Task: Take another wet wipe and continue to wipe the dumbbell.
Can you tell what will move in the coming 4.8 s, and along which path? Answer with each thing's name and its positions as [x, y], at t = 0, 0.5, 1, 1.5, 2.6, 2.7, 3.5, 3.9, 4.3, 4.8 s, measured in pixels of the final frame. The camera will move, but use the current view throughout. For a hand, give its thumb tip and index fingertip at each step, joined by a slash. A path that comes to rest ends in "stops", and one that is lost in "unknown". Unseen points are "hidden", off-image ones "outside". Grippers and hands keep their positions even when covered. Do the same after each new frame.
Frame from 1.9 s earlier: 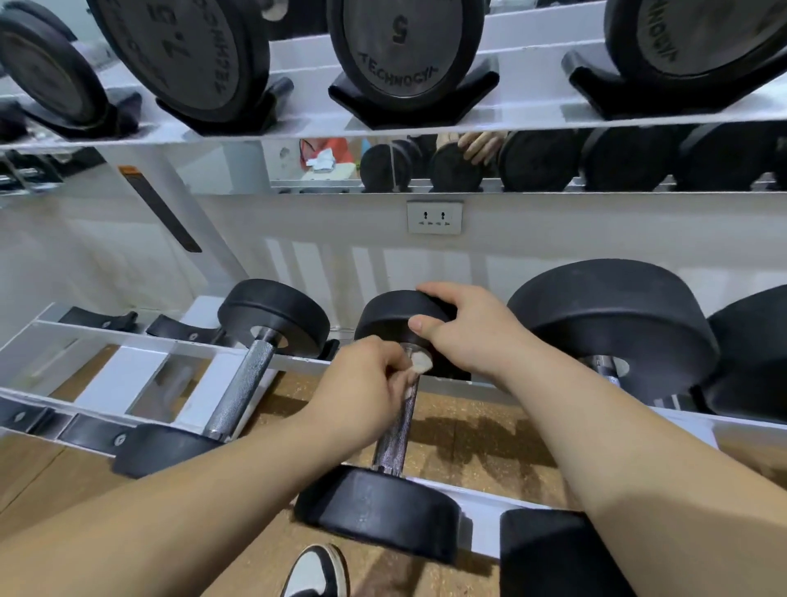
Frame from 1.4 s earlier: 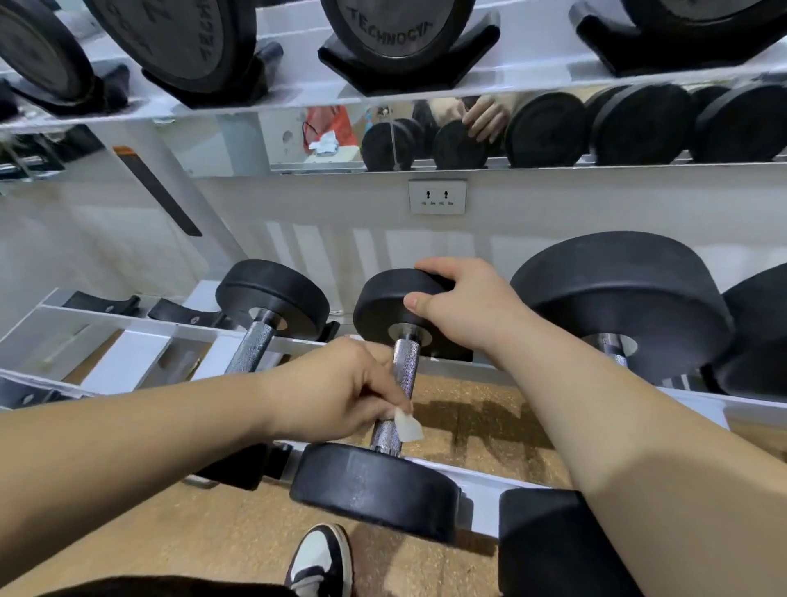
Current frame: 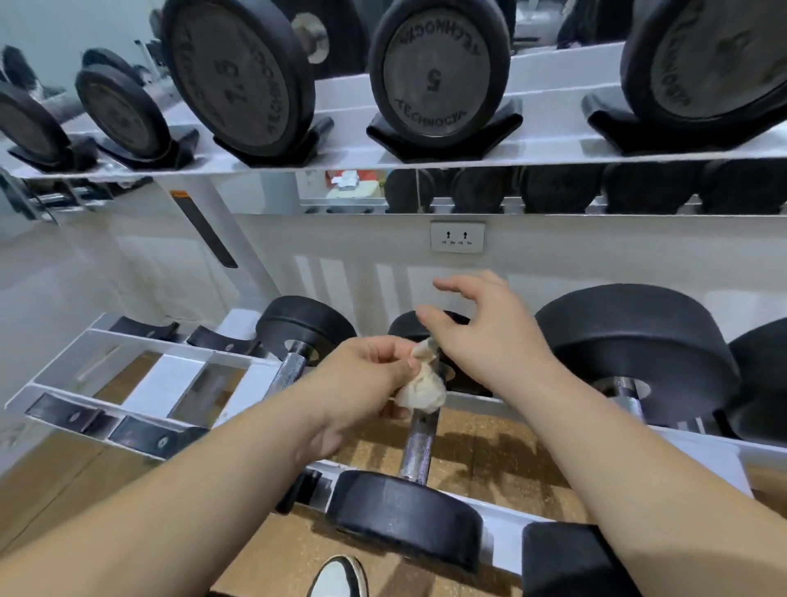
small crumpled yellowish wet wipe: [423, 384] [470, 401] [441, 400] [444, 435] [450, 396] [439, 433] [419, 467] [424, 408] [415, 412] [403, 418]
left hand: [416, 366]/[428, 374] [421, 347]/[442, 313] [422, 342]/[435, 306] [424, 343]/[418, 300] stops
right hand: [420, 307]/[431, 279] [469, 397]/[472, 387] [440, 418]/[432, 400] [452, 447]/[438, 441] [458, 412]/[439, 398] [454, 453]/[433, 445] [429, 470]/[432, 471] [420, 391]/[434, 398] [424, 384]/[418, 363] [406, 410]/[410, 409]

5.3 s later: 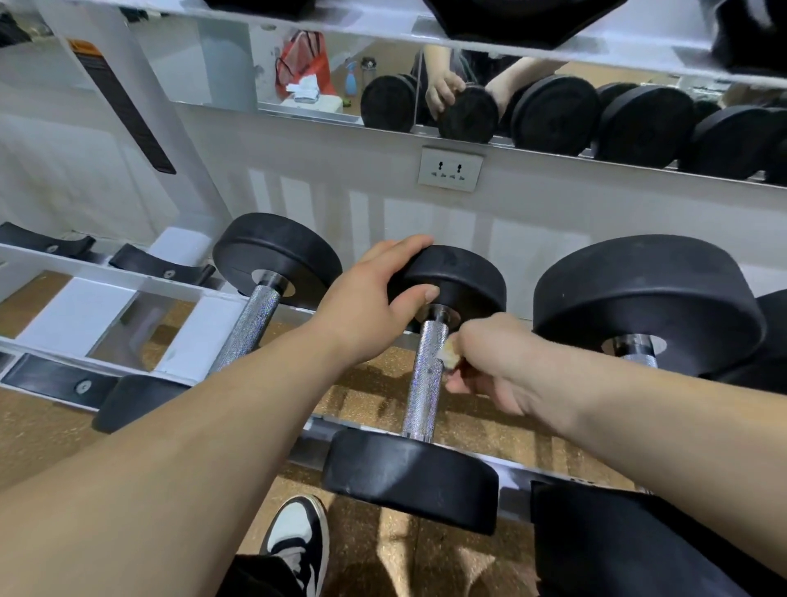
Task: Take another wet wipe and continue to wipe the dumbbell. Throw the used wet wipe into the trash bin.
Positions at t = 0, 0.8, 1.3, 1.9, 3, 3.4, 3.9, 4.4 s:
small crumpled yellowish wet wipe: [449, 353] [443, 389] [439, 417] [452, 383] hidden hidden hidden hidden
left hand: [427, 286]/[427, 236] [427, 286]/[427, 236] [426, 287]/[429, 237] [420, 400]/[403, 413] unknown
right hand: [457, 353]/[438, 349] [447, 443]/[448, 458] [440, 417]/[435, 421] [467, 392]/[448, 393] unknown

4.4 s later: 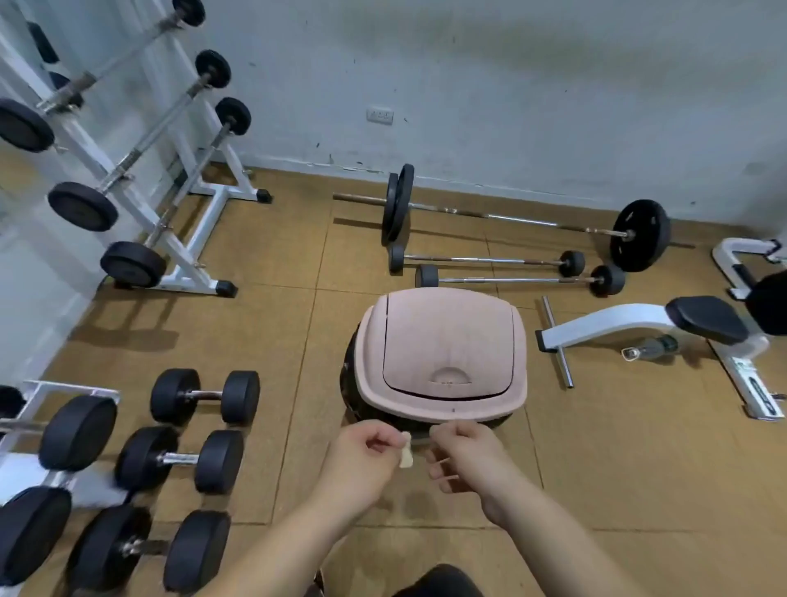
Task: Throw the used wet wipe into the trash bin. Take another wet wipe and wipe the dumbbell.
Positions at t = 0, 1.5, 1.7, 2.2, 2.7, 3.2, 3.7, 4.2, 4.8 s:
left hand: [398, 448]/[406, 448] [354, 376]/[365, 367] [245, 580]/[251, 563] unknown
right hand: [434, 431]/[433, 444] [343, 339]/[361, 349] [203, 514]/[225, 526] unknown

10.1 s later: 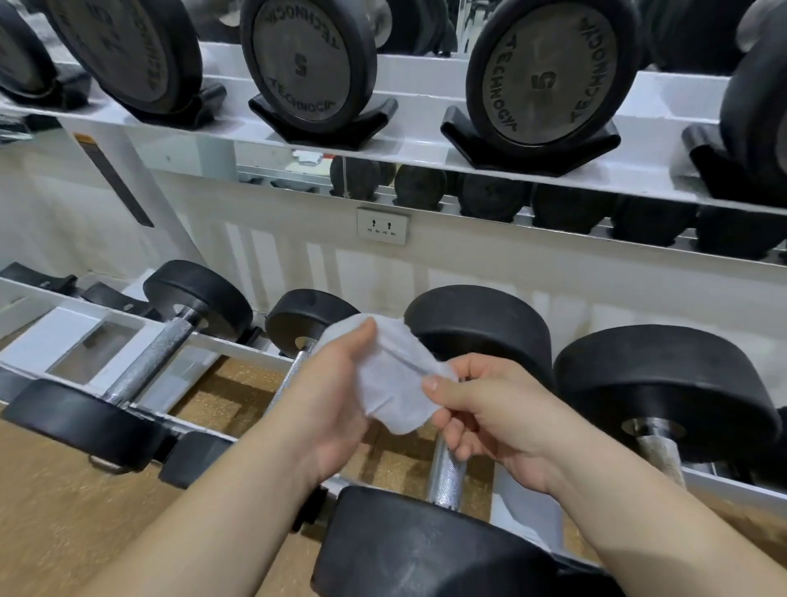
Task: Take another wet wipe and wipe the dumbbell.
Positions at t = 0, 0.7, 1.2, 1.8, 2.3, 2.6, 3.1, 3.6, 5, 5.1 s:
clean white wet wipe: [393, 373] [425, 444] [469, 484] [471, 423] [472, 482] [475, 438] [473, 474] [472, 460] [485, 435] [484, 438]
left hand: [372, 324]/[399, 340] [450, 403]/[460, 410] [463, 437]/[494, 467] [469, 422]/[484, 408] [483, 424]/[495, 448] [480, 422]/[487, 418] [483, 466]/[488, 458] [485, 428]/[486, 431] [463, 405]/[492, 408] [464, 423]/[491, 415]
right hand: [424, 386]/[428, 385] [471, 321]/[483, 293] [477, 318]/[486, 291] [469, 334]/[481, 292] [468, 332]/[484, 289] [466, 333]/[483, 288] [468, 333]/[484, 289] [465, 336]/[485, 290] stops

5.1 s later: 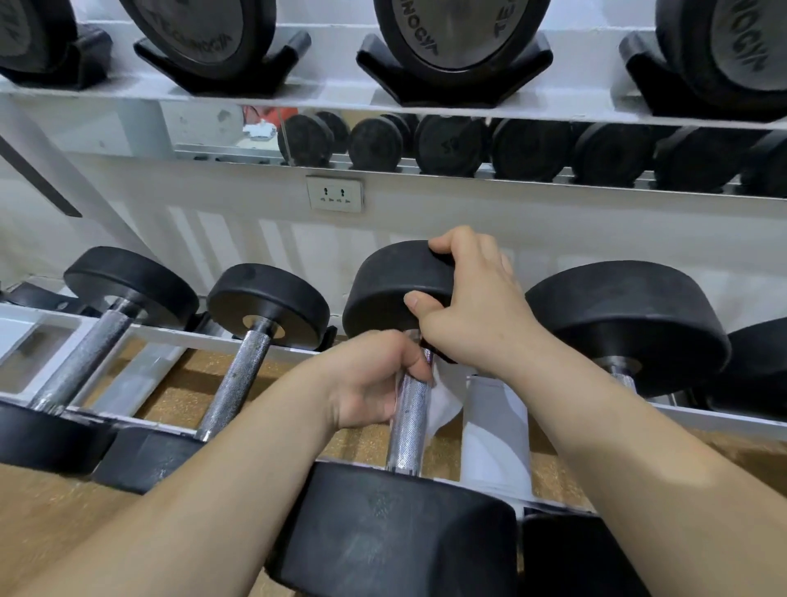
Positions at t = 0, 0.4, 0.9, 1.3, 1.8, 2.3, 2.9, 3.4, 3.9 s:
clean white wet wipe: [440, 396] [391, 439] [433, 364] [451, 394] [484, 398] [418, 434] [415, 428] [422, 393] [397, 387]
left hand: [418, 383]/[447, 373] [404, 393]/[412, 406] [426, 299]/[459, 291] [464, 338]/[496, 329] [391, 361]/[388, 308] [378, 373]/[372, 269] [365, 369]/[370, 269] [355, 380]/[352, 307] [365, 382]/[365, 323]
right hand: [410, 296]/[429, 246] [409, 299]/[427, 247] [491, 265]/[460, 310] [454, 332]/[416, 349] [481, 371]/[468, 373] [392, 390]/[383, 392] [386, 375]/[364, 381] [390, 353]/[374, 366] [391, 349]/[378, 363]

